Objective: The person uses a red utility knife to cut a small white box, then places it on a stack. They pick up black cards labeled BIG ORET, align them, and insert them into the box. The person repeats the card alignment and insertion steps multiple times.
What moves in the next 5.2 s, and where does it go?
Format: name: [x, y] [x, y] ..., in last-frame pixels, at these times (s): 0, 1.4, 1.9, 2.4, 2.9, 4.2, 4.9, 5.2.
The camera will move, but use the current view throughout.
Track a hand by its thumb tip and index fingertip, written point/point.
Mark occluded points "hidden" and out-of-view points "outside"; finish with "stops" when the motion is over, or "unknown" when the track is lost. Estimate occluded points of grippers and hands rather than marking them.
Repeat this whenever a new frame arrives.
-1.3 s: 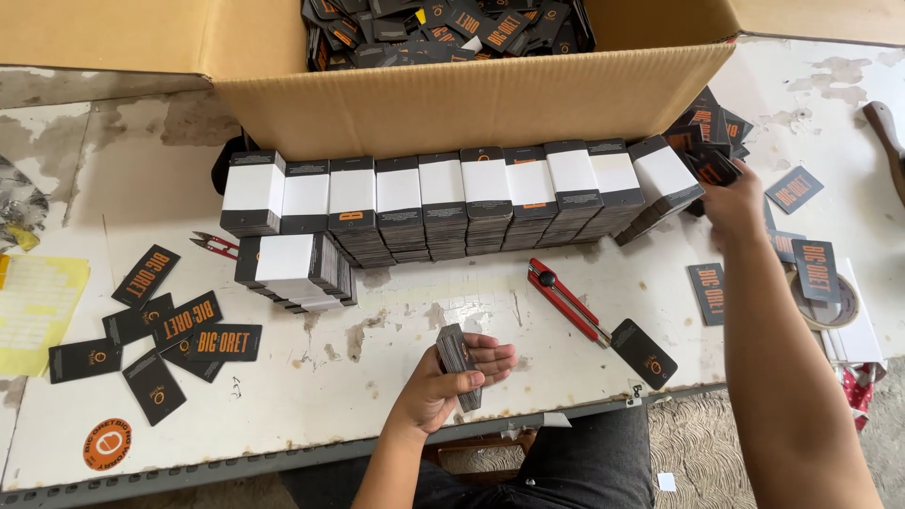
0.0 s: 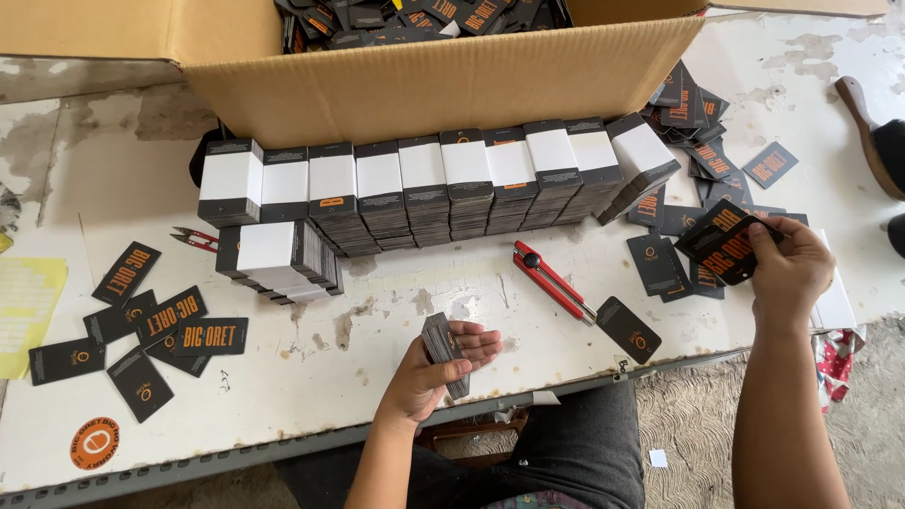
black card with orange logo: [653, 263] [653, 263] [653, 263] [639, 282] [478, 328] hidden hidden hidden
left hand: [469, 365]/[479, 332] [471, 367]/[481, 333] [472, 367]/[481, 331] [467, 363]/[476, 328] [461, 367]/[461, 327] [471, 370]/[470, 339] stops
right hand: [755, 224]/[764, 222] [694, 237]/[719, 219] [681, 247]/[697, 251] [653, 284]/[650, 284] [494, 351]/[490, 317] [426, 398]/[444, 336] [431, 408]/[432, 321] [428, 405]/[435, 315]

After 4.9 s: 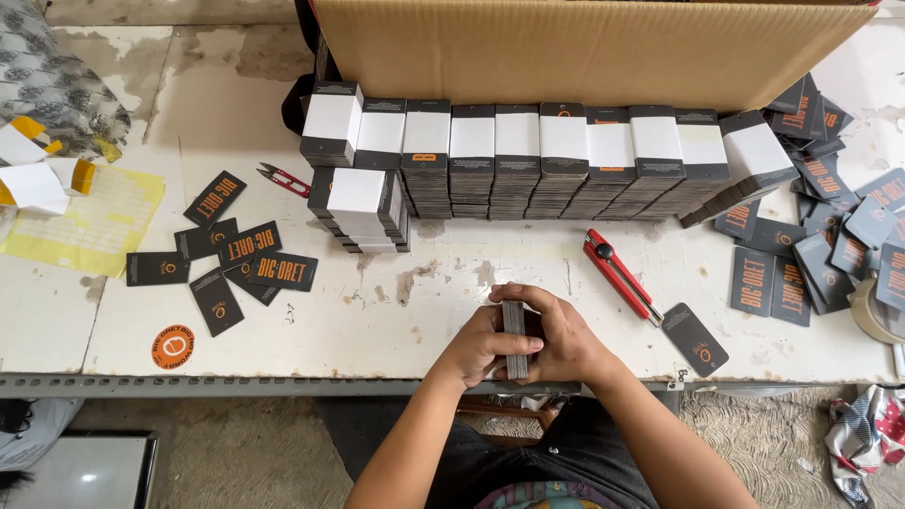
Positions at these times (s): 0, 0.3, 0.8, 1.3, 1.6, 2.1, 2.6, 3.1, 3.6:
stack of black cards: [515, 339] [515, 334] [520, 330] [513, 322] [516, 319] [507, 310] [503, 323] [507, 328] [550, 370]
black BIG ORET card: [737, 216] [737, 216] [737, 216] [737, 216] [740, 231] [674, 280] [513, 316] hidden hidden
left hand: [543, 341]/[537, 326] [545, 341]/[539, 322] [547, 335]/[539, 310] [535, 332]/[547, 305] [532, 331]/[546, 305] [523, 319]/[538, 282] [524, 338]/[541, 297] [525, 342]/[534, 316] [575, 377]/[580, 355]
right hand: [493, 379]/[508, 294] [491, 375]/[513, 288] [496, 382]/[503, 282] [720, 249]/[746, 230] [718, 245]/[746, 255] [701, 298]/[705, 275] [534, 331]/[529, 317] [527, 336]/[540, 320] [533, 405]/[554, 329]

